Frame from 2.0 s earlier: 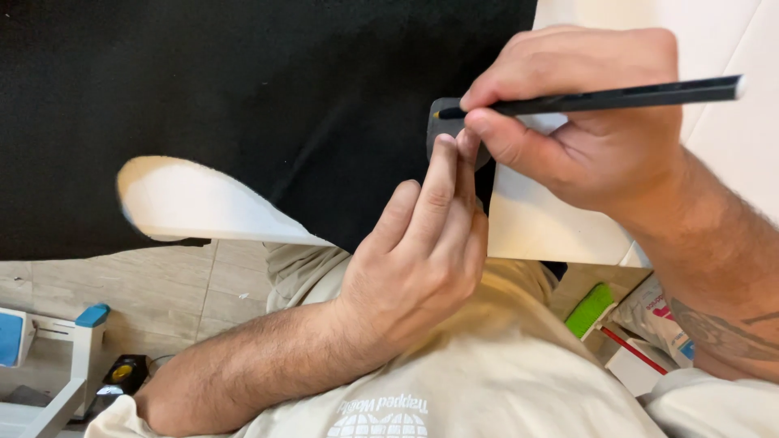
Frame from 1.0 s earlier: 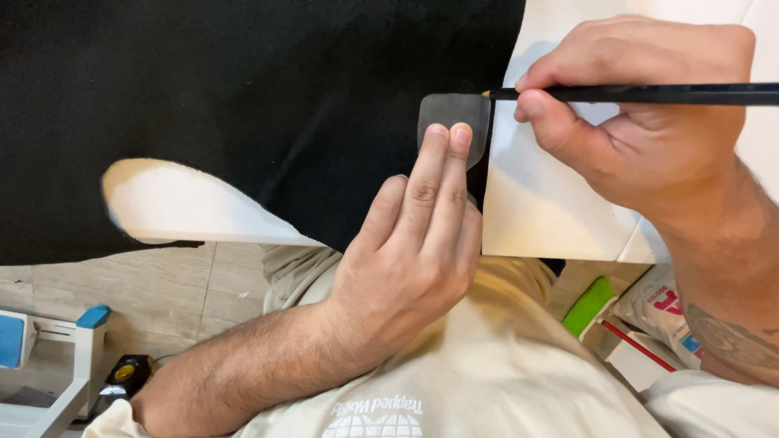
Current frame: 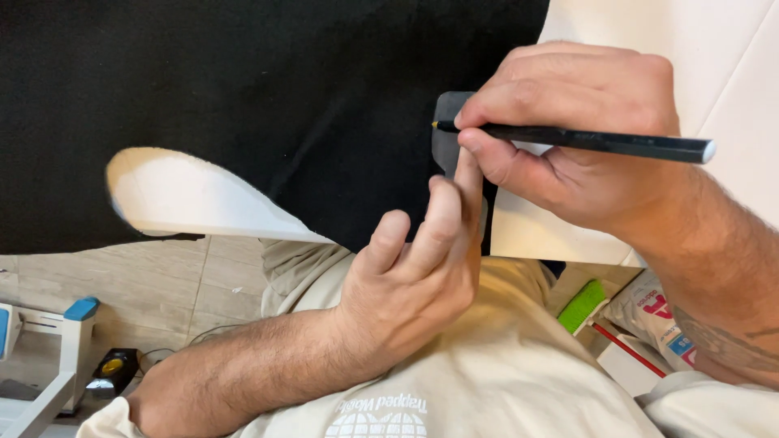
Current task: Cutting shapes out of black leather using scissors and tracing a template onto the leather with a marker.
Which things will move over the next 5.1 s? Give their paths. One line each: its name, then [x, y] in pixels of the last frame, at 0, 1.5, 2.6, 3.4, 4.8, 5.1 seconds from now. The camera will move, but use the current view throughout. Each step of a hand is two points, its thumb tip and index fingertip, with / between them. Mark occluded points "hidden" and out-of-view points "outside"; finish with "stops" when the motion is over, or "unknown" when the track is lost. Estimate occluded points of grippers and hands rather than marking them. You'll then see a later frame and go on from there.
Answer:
black pen with white end cap: [573, 139] [667, 124] [618, 146] [668, 159] [603, 228] [605, 227]
left hand: [449, 215]/[454, 176] [453, 207]/[462, 168] [469, 199]/[480, 182] stops
right hand: [463, 133]/[474, 131] [579, 122]/[592, 122] [504, 163]/[530, 164] [558, 161]/[573, 163] [518, 205]/[533, 198] [517, 204]/[533, 195]

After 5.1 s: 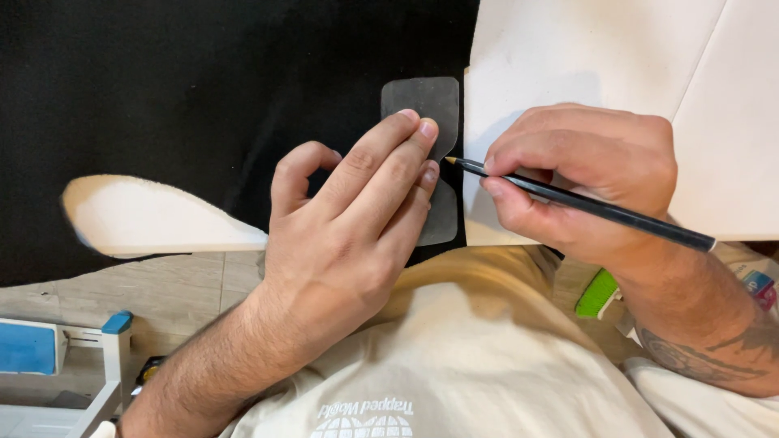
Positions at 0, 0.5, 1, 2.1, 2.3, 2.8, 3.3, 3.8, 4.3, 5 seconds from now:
black pen with white end cap: [581, 202] [583, 207] [579, 215] [577, 230] [577, 231] [576, 212] [574, 214] [558, 243] [560, 218] [559, 222]
left hand: [425, 182]/[433, 165] [428, 182]/[434, 167] [434, 187]/[434, 168] [435, 181]/[434, 164] [432, 182]/[434, 168] [436, 187]/[431, 172] [446, 196]/[431, 172] [458, 205]/[432, 177] [453, 203]/[432, 191] [437, 201]/[431, 182]
right hand: [485, 184]/[497, 173] [488, 190]/[500, 181] [486, 194]/[498, 189] [476, 188]/[488, 188] [475, 189]/[489, 189] [460, 196]/[477, 183] [466, 198]/[480, 192] [462, 223]/[478, 217] [463, 207]/[478, 202] [463, 216]/[482, 212]

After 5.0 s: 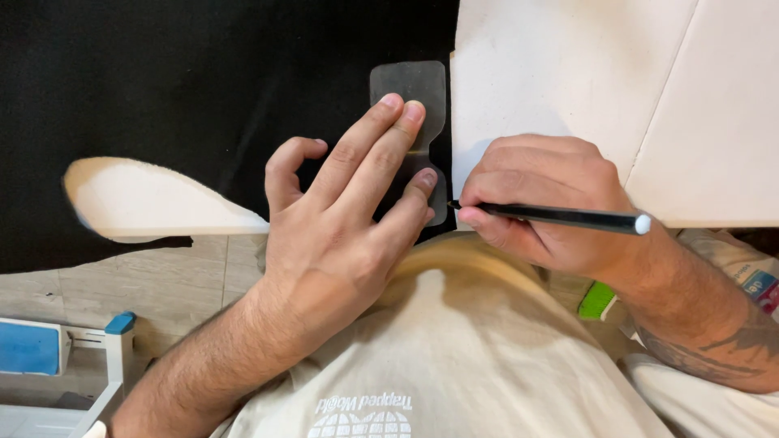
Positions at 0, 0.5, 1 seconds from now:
black pen with white end cap: [549, 214] [548, 234] [554, 237]
right hand: [455, 209]/[473, 205] [455, 222]/[470, 220] [454, 229]/[471, 228]

